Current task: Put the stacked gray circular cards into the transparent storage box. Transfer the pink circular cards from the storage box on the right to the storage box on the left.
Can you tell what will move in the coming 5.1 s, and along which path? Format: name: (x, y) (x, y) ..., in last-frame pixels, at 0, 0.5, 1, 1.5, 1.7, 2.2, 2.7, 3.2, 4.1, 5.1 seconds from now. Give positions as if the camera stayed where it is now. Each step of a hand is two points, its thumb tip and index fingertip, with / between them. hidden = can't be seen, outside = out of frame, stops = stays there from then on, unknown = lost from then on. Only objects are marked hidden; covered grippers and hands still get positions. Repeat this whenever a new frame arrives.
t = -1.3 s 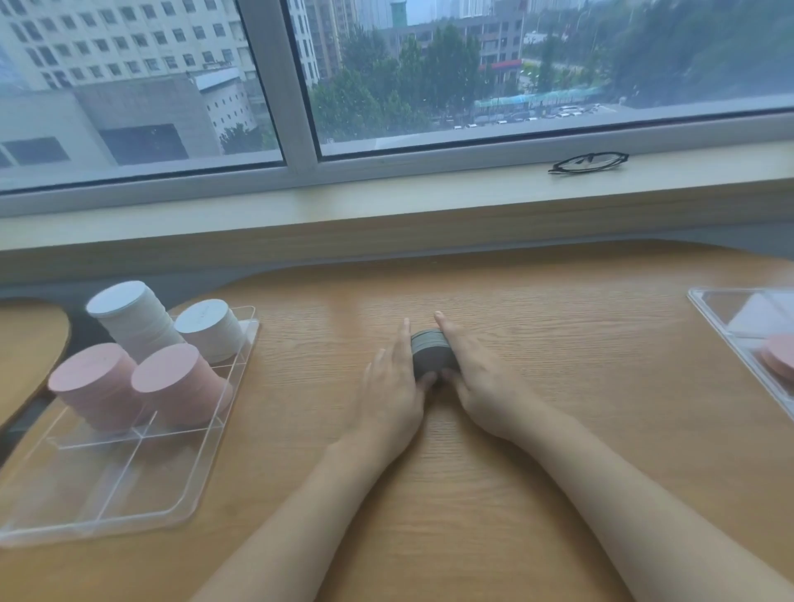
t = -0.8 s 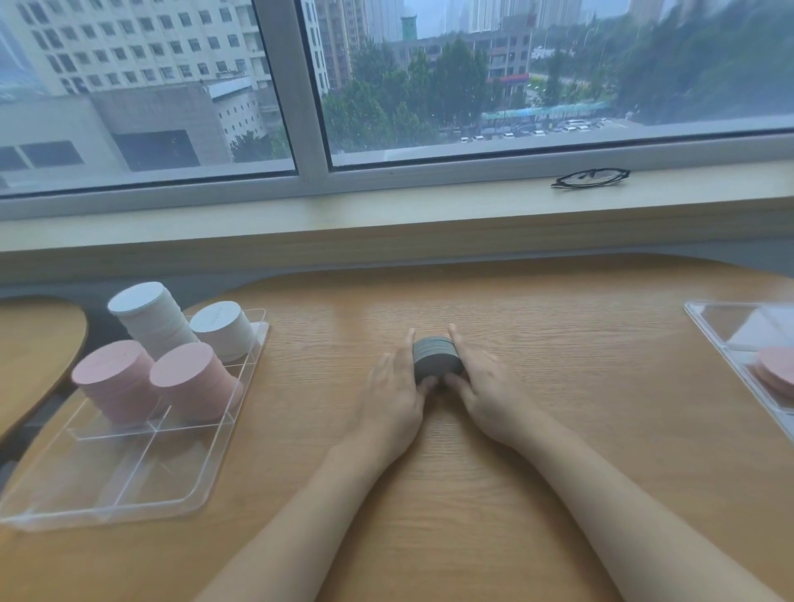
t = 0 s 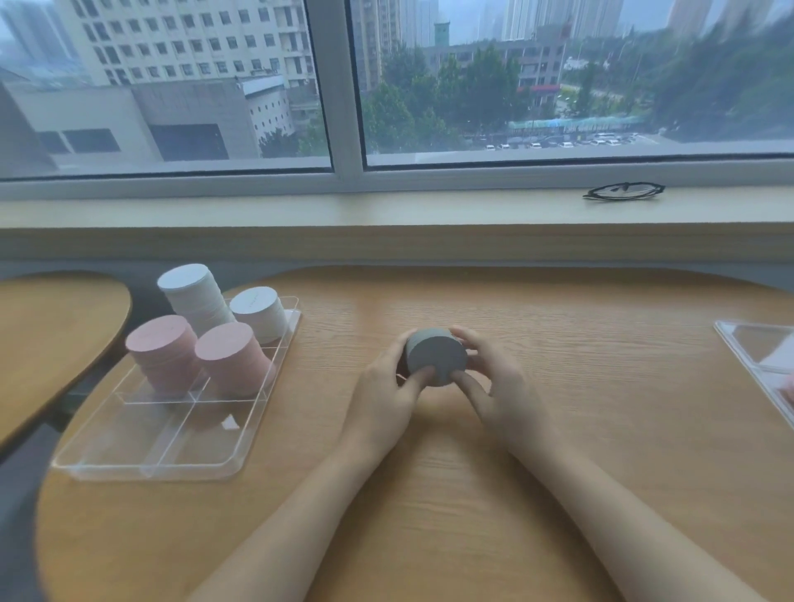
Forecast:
stack of gray circular cards: (435, 356) (251, 394) (129, 399) (140, 424) (133, 432) (123, 432) stops
short stack of pink circular cards: (789, 390) (789, 390) (789, 390) (789, 390) (789, 390) (789, 390) (789, 390) outside (706, 378) (216, 408)
left hand: (431, 368)/(427, 333) (237, 407)/(212, 379) (96, 408)/(93, 392) (111, 430)/(110, 403) (111, 431)/(108, 398) (367, 404)/(367, 387) (793, 416)/(790, 398) outside (709, 376)/(712, 364) (194, 434)/(182, 384)
right hand: (453, 372)/(453, 326) (241, 434)/(256, 358) (113, 429)/(134, 360) (99, 446)/(143, 402) (114, 441)/(138, 396) (371, 402)/(372, 391) outside outside (704, 409)/(754, 333) (181, 447)/(204, 370)

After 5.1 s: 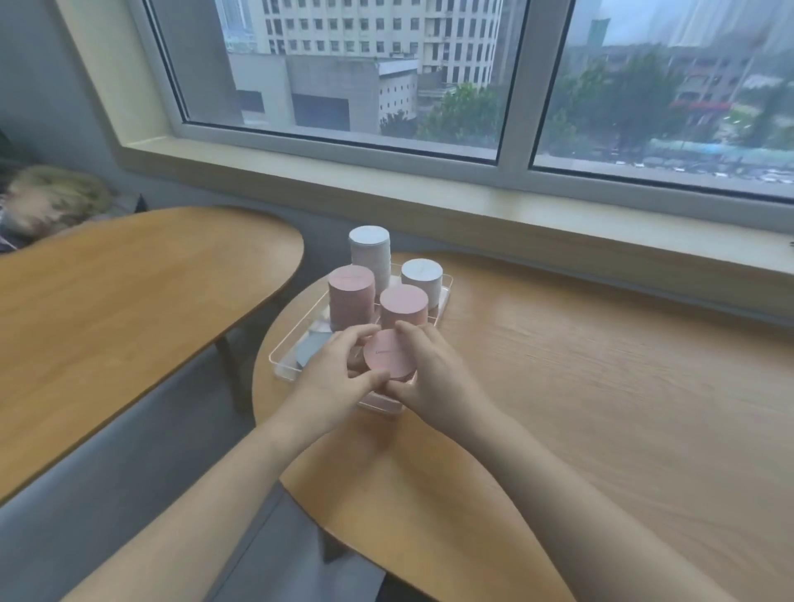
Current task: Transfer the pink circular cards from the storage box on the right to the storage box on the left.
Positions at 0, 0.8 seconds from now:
short stack of pink circular cards: (388, 355) (388, 375)
right hand: (372, 379)/(394, 320) (378, 378)/(384, 351)

